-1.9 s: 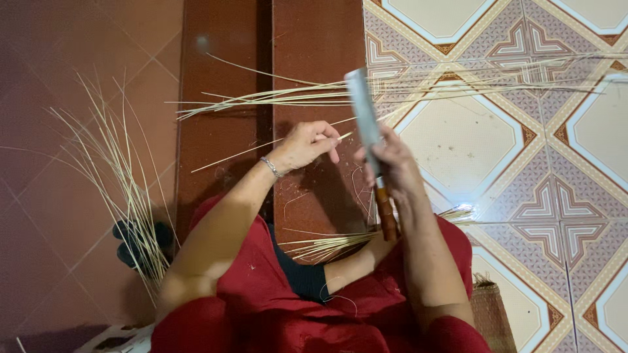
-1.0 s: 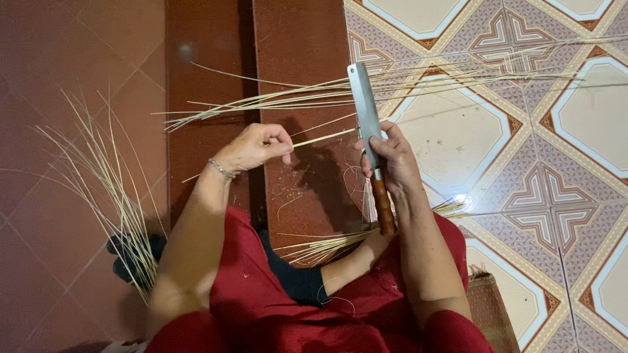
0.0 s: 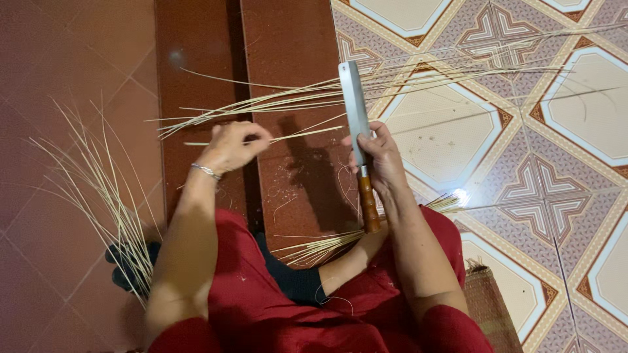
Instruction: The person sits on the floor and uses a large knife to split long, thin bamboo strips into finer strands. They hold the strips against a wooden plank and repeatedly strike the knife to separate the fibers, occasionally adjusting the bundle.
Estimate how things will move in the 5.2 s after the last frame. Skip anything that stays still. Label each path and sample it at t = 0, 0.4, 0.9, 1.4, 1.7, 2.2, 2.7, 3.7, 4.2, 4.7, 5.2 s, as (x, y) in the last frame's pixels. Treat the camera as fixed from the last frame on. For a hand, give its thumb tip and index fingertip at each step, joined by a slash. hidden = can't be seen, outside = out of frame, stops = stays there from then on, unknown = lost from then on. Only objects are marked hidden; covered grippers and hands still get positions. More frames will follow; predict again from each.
large knife with wooden handle: (360, 147) (342, 156) (358, 148) (359, 148) (342, 154) (356, 149) (360, 146) (373, 139) (349, 149) (372, 140) (355, 147)
single long bamboo strip: (336, 128) (321, 136) (336, 133) (336, 133) (323, 140) (332, 134) (333, 133) (330, 127) (323, 135) (327, 128) (323, 134)
left hand: (272, 144)/(271, 140) (308, 142)/(305, 147) (298, 150)/(295, 152) (298, 152)/(297, 150) (312, 144)/(312, 144) (288, 149)/(290, 147) (295, 145)/(295, 145) (277, 138)/(277, 137) (304, 141)/(304, 141) (275, 140)/(274, 143) (302, 142)/(302, 143)
right hand: (359, 135)/(362, 127) (342, 145)/(343, 135) (356, 137)/(360, 128) (359, 136)/(362, 127) (342, 145)/(345, 136) (355, 137)/(359, 128) (361, 136)/(365, 127) (373, 129)/(379, 121) (348, 142)/(353, 131) (373, 131)/(379, 120) (357, 138)/(363, 127)

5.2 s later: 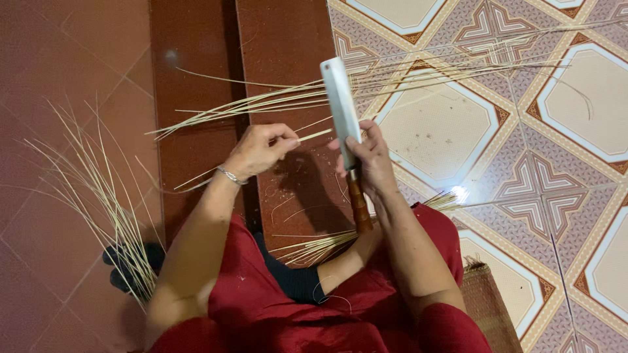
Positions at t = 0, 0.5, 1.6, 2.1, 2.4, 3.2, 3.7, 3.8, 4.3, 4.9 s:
large knife with wooden handle: (348, 146) (389, 132) (390, 133) (341, 152) (339, 151) (355, 146) (347, 149) (329, 157) (366, 141) (418, 125)
single long bamboo strip: (316, 134) (313, 128) (297, 130) (300, 143) (293, 145) (288, 145) (270, 149) (274, 155) (239, 163) (288, 121)
left hand: (296, 143)/(296, 144) (261, 141)/(262, 143) (285, 147)/(284, 134) (307, 145)/(307, 147) (307, 146)/(308, 148) (291, 147)/(293, 146) (300, 143)/(299, 142) (304, 144)/(305, 142) (290, 145)/(291, 145) (317, 106)/(317, 108)
right hand: (350, 137)/(355, 126) (388, 123)/(395, 113) (391, 122)/(393, 102) (342, 143)/(341, 120) (340, 143)/(338, 134) (357, 133)/(356, 126) (347, 139)/(342, 121) (329, 148)/(325, 132) (364, 127)/(364, 112) (426, 118)/(425, 109)

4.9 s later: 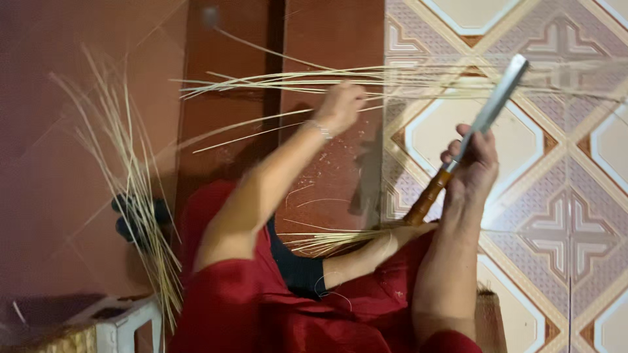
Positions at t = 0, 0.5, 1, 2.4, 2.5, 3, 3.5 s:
large knife with wooden handle: (468, 139) (460, 133) (393, 146) (361, 172) stops
bundle of long bamboo strips: (408, 79) (408, 79) (371, 69) (385, 113) (394, 122) (404, 123) (443, 129)
left hand: (362, 99)/(361, 101) (338, 133)/(351, 78) (306, 119)/(307, 60) (410, 120)/(432, 87) (421, 124)/(445, 100) (327, 127)/(327, 128) (327, 128)/(325, 86)
right hand: (478, 133)/(479, 124) (466, 127)/(469, 115) (389, 146)/(387, 143) (400, 122)/(391, 112) (410, 118)/(403, 109) (469, 116)/(463, 111) (448, 121)/(444, 117)

